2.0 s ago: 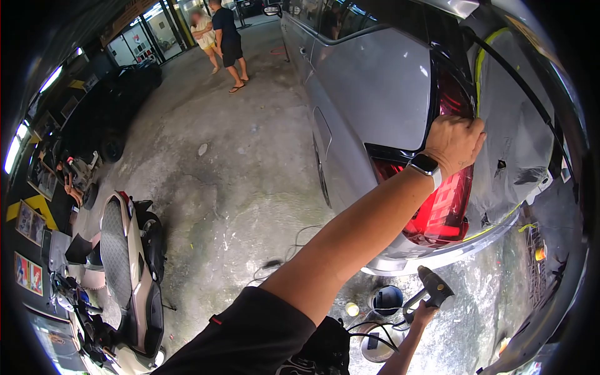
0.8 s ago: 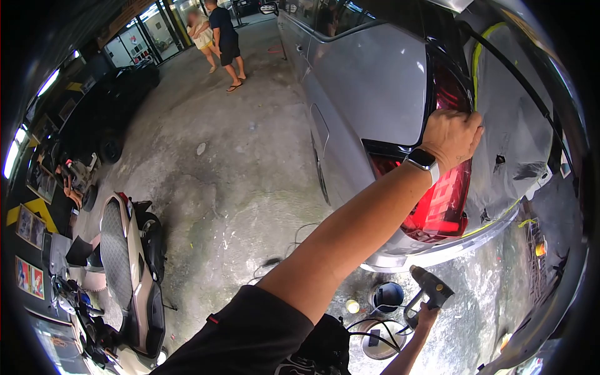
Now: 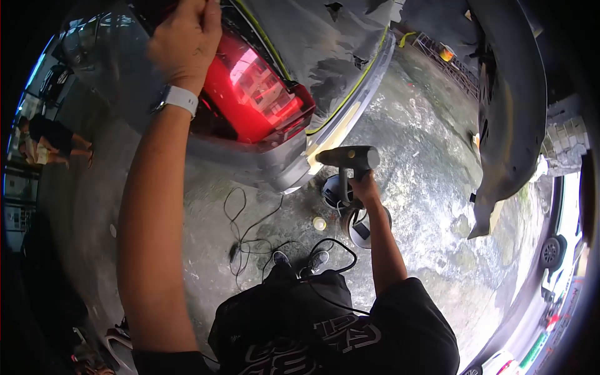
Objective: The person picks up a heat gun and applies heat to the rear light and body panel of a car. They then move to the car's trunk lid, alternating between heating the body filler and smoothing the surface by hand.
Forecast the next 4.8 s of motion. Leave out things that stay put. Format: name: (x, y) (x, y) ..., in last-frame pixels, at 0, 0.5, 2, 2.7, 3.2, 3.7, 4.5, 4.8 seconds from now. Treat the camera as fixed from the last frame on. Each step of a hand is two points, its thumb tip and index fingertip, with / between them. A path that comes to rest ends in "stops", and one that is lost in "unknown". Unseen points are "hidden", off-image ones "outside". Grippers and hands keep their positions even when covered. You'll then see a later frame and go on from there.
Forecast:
black heat gun with yellow dial: (353, 159) (359, 155) (352, 158) (432, 311) (494, 374) (541, 307) (551, 279) (563, 272)
left hand: outside/(199, 11) outside/(205, 14) outside/(182, 11) (226, 1)/(212, 8) (329, 226)/(320, 214) (302, 264)/(295, 265) (450, 237)/(458, 215) (556, 232)/(578, 195)
right hand: (350, 176)/(365, 166) (352, 171)/(369, 166) (351, 177)/(364, 167) (408, 330)/(433, 325) outside (520, 332)/(538, 317) (530, 313)/(544, 295) (541, 309)/(557, 286)

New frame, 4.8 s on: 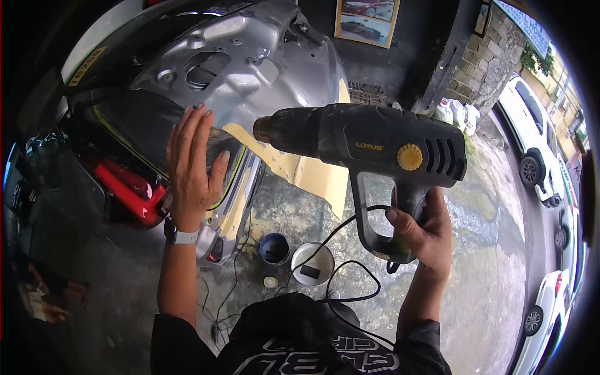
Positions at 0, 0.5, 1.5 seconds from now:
black heat gun with yellow dial: (382, 148) (387, 167) (389, 155)
left hand: (220, 146)/(208, 110) (235, 147)/(224, 111) (197, 36)/(186, 28)
right hand: (388, 210)/(409, 168) (399, 213)/(414, 185) (393, 206)/(411, 176)

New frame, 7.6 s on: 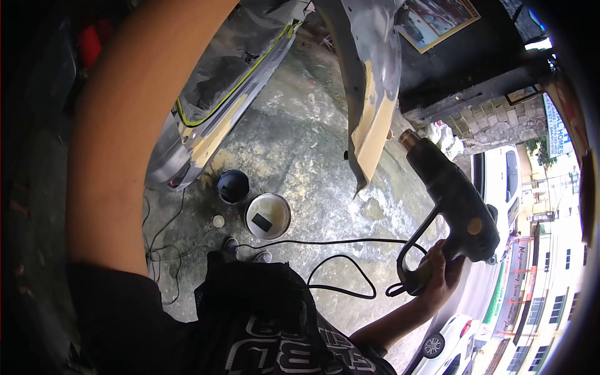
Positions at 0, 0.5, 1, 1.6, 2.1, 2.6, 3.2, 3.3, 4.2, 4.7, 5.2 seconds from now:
black heat gun with yellow dial: hidden hidden hidden (451, 226) (469, 199) (495, 241) (484, 250) (489, 245) (461, 203) (465, 230) (485, 228)

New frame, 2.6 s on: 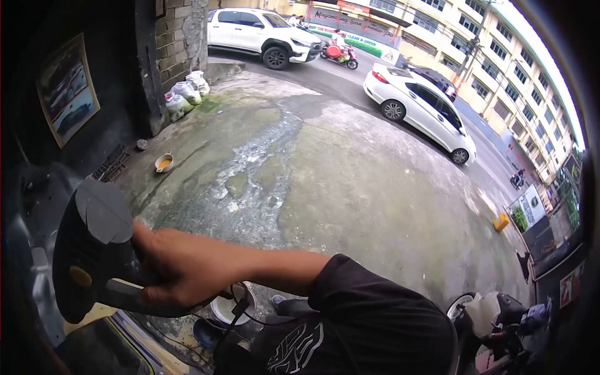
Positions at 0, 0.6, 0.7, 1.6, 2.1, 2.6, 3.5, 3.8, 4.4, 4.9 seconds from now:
black heat gun with yellow dial: (96, 253) (132, 220) (122, 220) (111, 237) (134, 226) (113, 222) (136, 232) (122, 226) (91, 234) (125, 236)
right hand: (144, 289)/(111, 213) (173, 262)/(154, 202) (168, 263)/(146, 198) (152, 271)/(135, 220) (176, 259)/(157, 206) (157, 262)/(137, 203) (180, 266)/(154, 201) (159, 255)/(147, 212) (131, 260)/(113, 213) (168, 248)/(144, 213)

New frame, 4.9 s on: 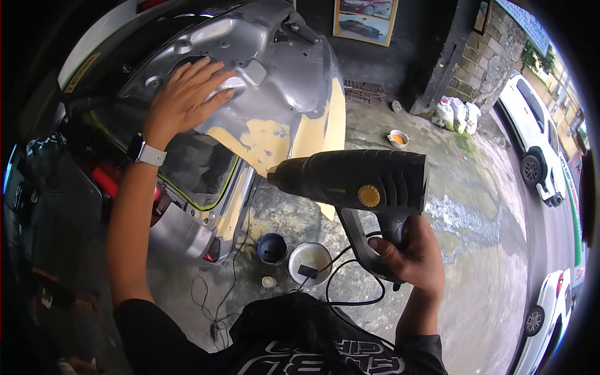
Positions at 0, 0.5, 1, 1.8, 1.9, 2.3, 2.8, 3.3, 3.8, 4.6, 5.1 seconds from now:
black heat gun with yellow dial: (358, 185) (371, 143) (395, 175) (401, 226) (402, 228) (404, 235) (408, 199) (407, 151) (401, 142) (378, 161) (368, 152)
silver trunk lid with yellow body filler: (248, 80) (249, 84) (249, 87) (248, 89) (248, 89) (248, 89) (250, 89) hidden hidden (258, 89) (253, 90)
left hand: (227, 92)/(227, 68) (231, 92)/(219, 57) stops
right hand: (373, 240)/(392, 196) (379, 197)/(398, 163) (403, 219)/(422, 187) (408, 260)/(421, 243) (409, 263)/(421, 245) (411, 268)/(422, 255) (412, 232)/(422, 220) (409, 185)/(420, 173) (408, 182)/(422, 165) (390, 218)/(407, 176) (384, 215)/(404, 171)

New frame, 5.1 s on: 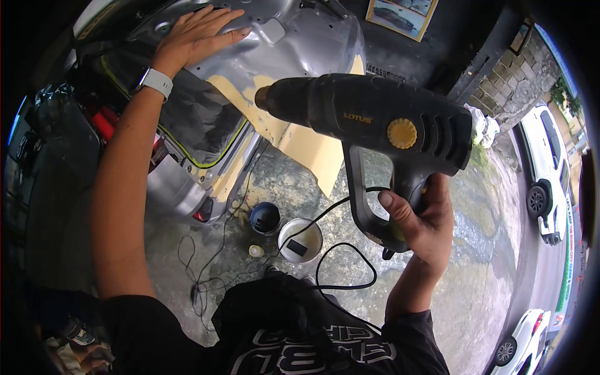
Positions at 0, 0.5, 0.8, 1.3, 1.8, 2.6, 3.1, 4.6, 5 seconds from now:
black heat gun with yellow dial: (377, 120) (389, 133) (386, 123) (388, 127) (406, 137) (452, 159) (435, 151) (407, 155) (424, 182)
silver trunk lid with yellow body filler: (267, 47) (267, 46) (266, 46) (265, 44) (266, 44) (282, 45) (292, 47) (249, 42) (249, 42)
left hand: (236, 38)/(234, 8) (238, 41)/(233, 14) (237, 44)/(232, 14) (242, 44)/(232, 15) (228, 25)/(225, 1) (274, 145)/(274, 128) (272, 140)/(273, 126) (168, 23)/(165, 25) (152, 78)/(153, 74)
right hand: (384, 193)/(415, 150) (393, 191)/(419, 159) (389, 182)/(417, 152) (388, 184)/(415, 154) (401, 193)/(422, 172) (449, 204)/(461, 187) (443, 197)/(450, 173) (391, 226)/(428, 197) (402, 238)/(431, 221)

